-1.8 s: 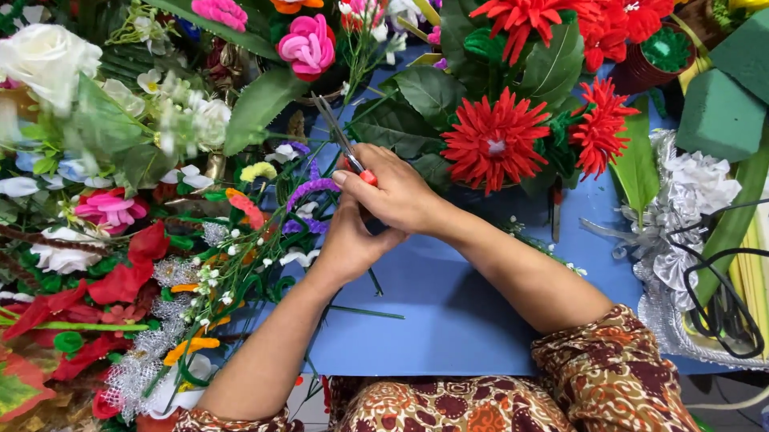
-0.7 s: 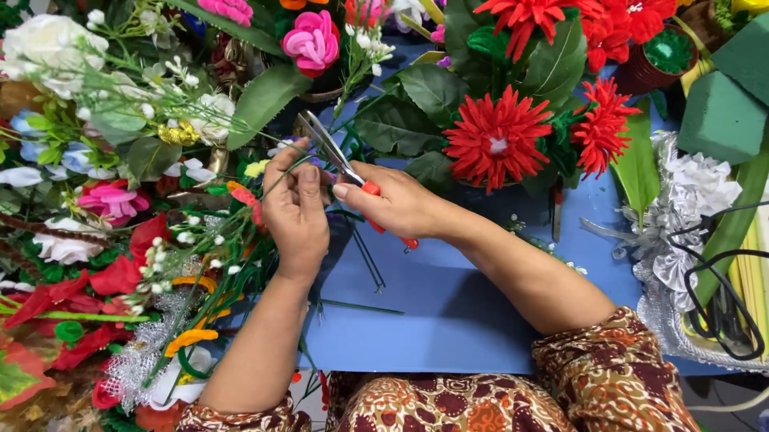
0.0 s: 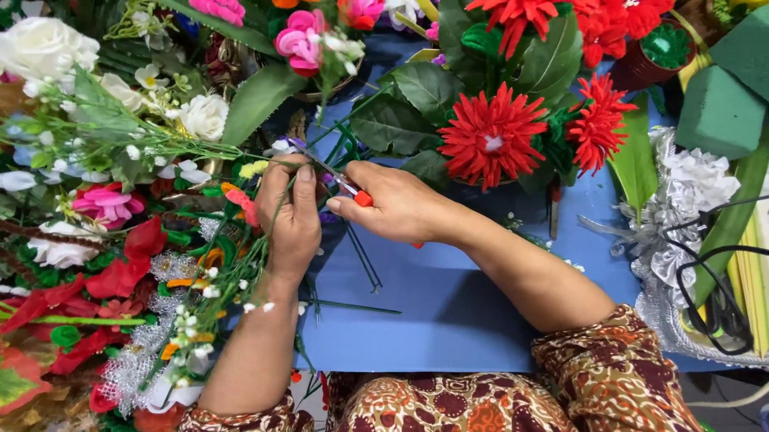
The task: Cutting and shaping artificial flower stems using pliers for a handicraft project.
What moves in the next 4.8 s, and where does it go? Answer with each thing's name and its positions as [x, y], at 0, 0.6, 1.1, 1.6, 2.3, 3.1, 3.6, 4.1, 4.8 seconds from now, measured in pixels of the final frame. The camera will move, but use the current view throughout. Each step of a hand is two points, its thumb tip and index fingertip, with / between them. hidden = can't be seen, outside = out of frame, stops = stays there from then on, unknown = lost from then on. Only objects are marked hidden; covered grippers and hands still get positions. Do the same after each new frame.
branched artificial stem with small white buds: [276, 156] [301, 151] [298, 146] [303, 143] [301, 145] [310, 141] [312, 140] [301, 141] [294, 147]
left hand: [295, 165]/[309, 160] [307, 161]/[327, 181] [316, 160]/[319, 187] [323, 172]/[318, 168] [320, 175]/[317, 171] [326, 173]/[328, 180] [327, 174]/[329, 180] [323, 172]/[332, 161] [329, 168]/[321, 159]

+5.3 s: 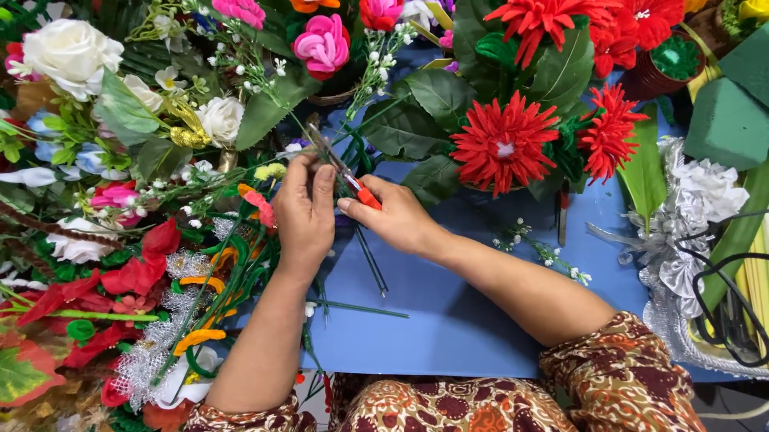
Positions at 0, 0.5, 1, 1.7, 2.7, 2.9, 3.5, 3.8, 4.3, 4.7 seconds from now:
red-handled cutting pliers: [352, 182] [353, 181] [352, 184] [383, 233] [389, 248] stops
branched artificial stem with small white buds: [309, 144] [308, 147] [302, 145] [311, 141] [337, 148] [342, 146] [351, 146] [348, 143] [345, 151] [335, 160]
left hand: [325, 165]/[324, 163] [331, 177]/[324, 174] [317, 173]/[316, 172] [325, 176]/[328, 174] [352, 193]/[350, 189] [360, 196]/[358, 195] [366, 196]/[364, 198] [367, 196]/[365, 193] [369, 201]/[363, 173] [357, 197]/[348, 178]
right hand: [345, 206]/[355, 202] [347, 208]/[355, 192] [348, 215]/[355, 200] [390, 260]/[401, 206] [361, 158]/[349, 149] [362, 159]/[349, 154] [361, 162]/[352, 150] [364, 161]/[356, 146] [358, 168]/[359, 156] [346, 173]/[340, 173]

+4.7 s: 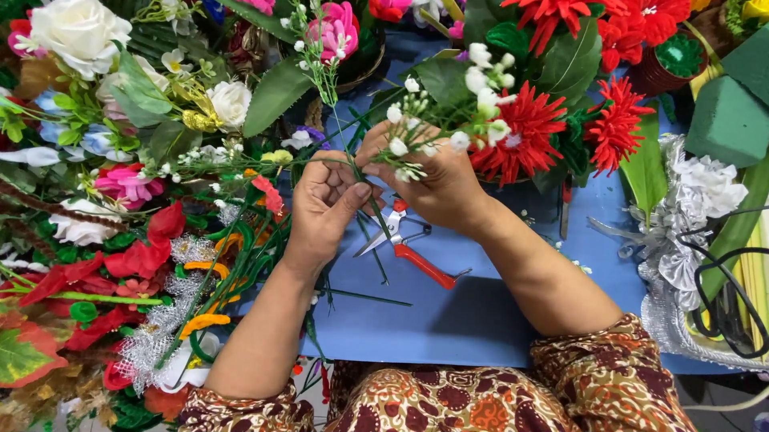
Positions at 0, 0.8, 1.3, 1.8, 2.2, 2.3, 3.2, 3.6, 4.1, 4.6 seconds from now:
branched artificial stem with small white buds: [346, 146] [332, 154] [342, 158] [345, 157] [329, 156] [330, 155] [351, 151] [355, 141] [352, 141] [360, 136]
left hand: [365, 185]/[357, 166] [338, 171]/[340, 157] [358, 183]/[359, 170] [365, 194]/[373, 188] [333, 172]/[335, 166] [331, 170]/[333, 165] [348, 169]/[352, 165] [346, 168]/[360, 163] [340, 173]/[356, 165] [349, 181]/[361, 173]
right hand: [358, 158]/[353, 158] [347, 193]/[338, 192] [373, 196]/[372, 185] [395, 135]/[387, 140] [373, 176]/[367, 170] [369, 182]/[363, 177] [369, 188]/[365, 181] [378, 146]/[374, 147] [380, 127]/[372, 140] [371, 130]/[373, 136]

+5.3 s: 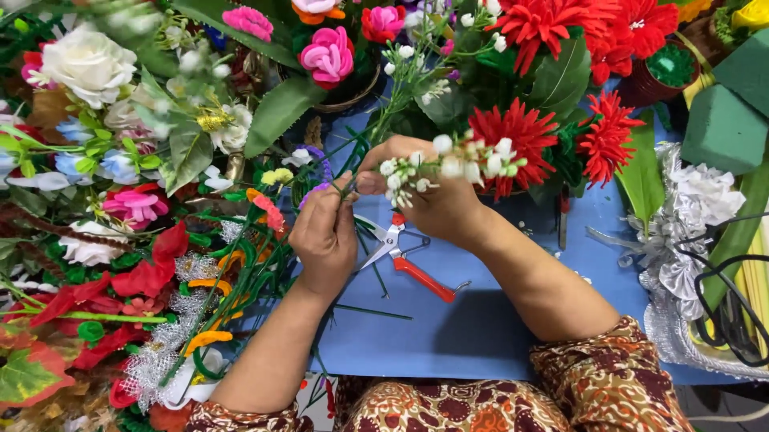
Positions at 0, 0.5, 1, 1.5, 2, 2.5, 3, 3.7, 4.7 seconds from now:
branched artificial stem with small white buds: [354, 156] [338, 164] [330, 154] [311, 164] [297, 169] [344, 154] [360, 143] [360, 137] [365, 133]
left hand: [344, 193]/[356, 192] [331, 192]/[337, 177] [313, 186]/[346, 185] [331, 184]/[338, 182] [335, 179]/[328, 172] [339, 177]/[340, 184] [353, 183]/[356, 197] [353, 184]/[359, 197] [362, 188]/[367, 201]
right hand: [366, 173]/[360, 167] [350, 229]/[342, 204] [351, 169]/[343, 167] [364, 159]/[355, 124] [333, 200]/[322, 165] [360, 180]/[349, 176] [376, 137]/[369, 148] [365, 151]/[368, 166] [363, 167]/[367, 192]

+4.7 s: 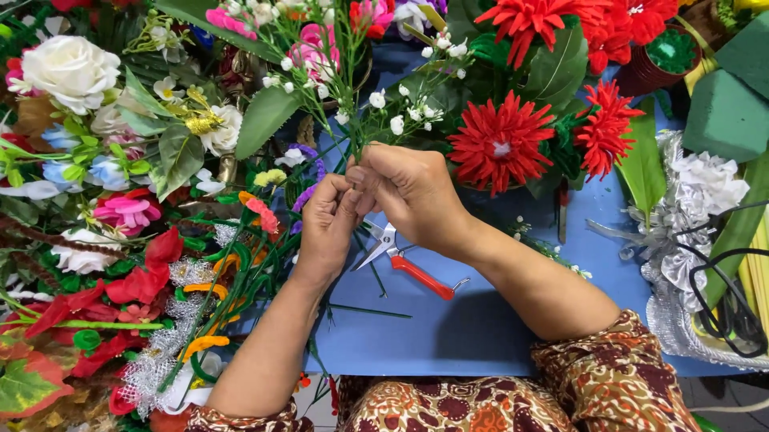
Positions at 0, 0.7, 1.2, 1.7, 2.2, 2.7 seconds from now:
branched artificial stem with small white buds: [354, 132] [296, 148] [334, 151] [318, 152] [310, 153] [274, 159]
left hand: [355, 188]/[360, 201] [311, 174]/[331, 173] [332, 185]/[354, 188] [305, 177]/[336, 195] [308, 180]/[337, 181] [297, 177]/[308, 171]
right hand: [352, 168]/[357, 194] [366, 156]/[356, 143] [344, 167]/[341, 165] [327, 189]/[342, 195] [334, 178]/[327, 179] [354, 188]/[348, 170]

